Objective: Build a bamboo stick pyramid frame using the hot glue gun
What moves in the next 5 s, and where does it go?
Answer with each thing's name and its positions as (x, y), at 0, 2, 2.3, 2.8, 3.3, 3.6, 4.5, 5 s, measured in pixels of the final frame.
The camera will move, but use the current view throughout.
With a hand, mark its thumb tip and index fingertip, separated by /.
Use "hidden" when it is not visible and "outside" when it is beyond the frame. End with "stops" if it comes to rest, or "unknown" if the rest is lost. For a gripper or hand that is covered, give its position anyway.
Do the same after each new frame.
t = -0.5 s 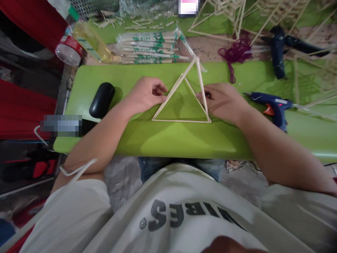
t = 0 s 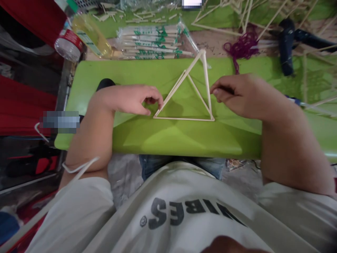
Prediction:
left hand: (150, 114)/(158, 111) (161, 102)/(164, 97) (178, 84)/(174, 85) (176, 86)/(173, 86) (174, 81)/(172, 85) (173, 88)/(172, 86) (177, 88)/(172, 87) (173, 91)/(172, 90)
right hand: (216, 94)/(214, 97) (183, 75)/(188, 79) (183, 73)/(195, 77) (180, 72)/(190, 79) (212, 66)/(210, 69) (220, 119)/(211, 108) (218, 120)/(214, 118) (218, 120)/(212, 118)

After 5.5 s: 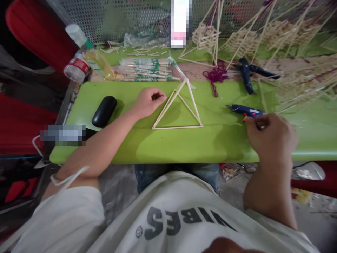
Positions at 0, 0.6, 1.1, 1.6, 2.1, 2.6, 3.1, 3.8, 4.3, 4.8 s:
blue hot glue gun: (249, 112) (288, 117) (266, 116) (243, 115) (219, 114) (217, 115) stops
left hand: (167, 99)/(165, 101) (167, 100)/(164, 103) (167, 98)/(166, 104) (173, 107)/(173, 103) (172, 108)/(172, 103) (169, 109)/(171, 104) stops
right hand: (250, 120)/(256, 125) (273, 122)/(276, 124) unknown

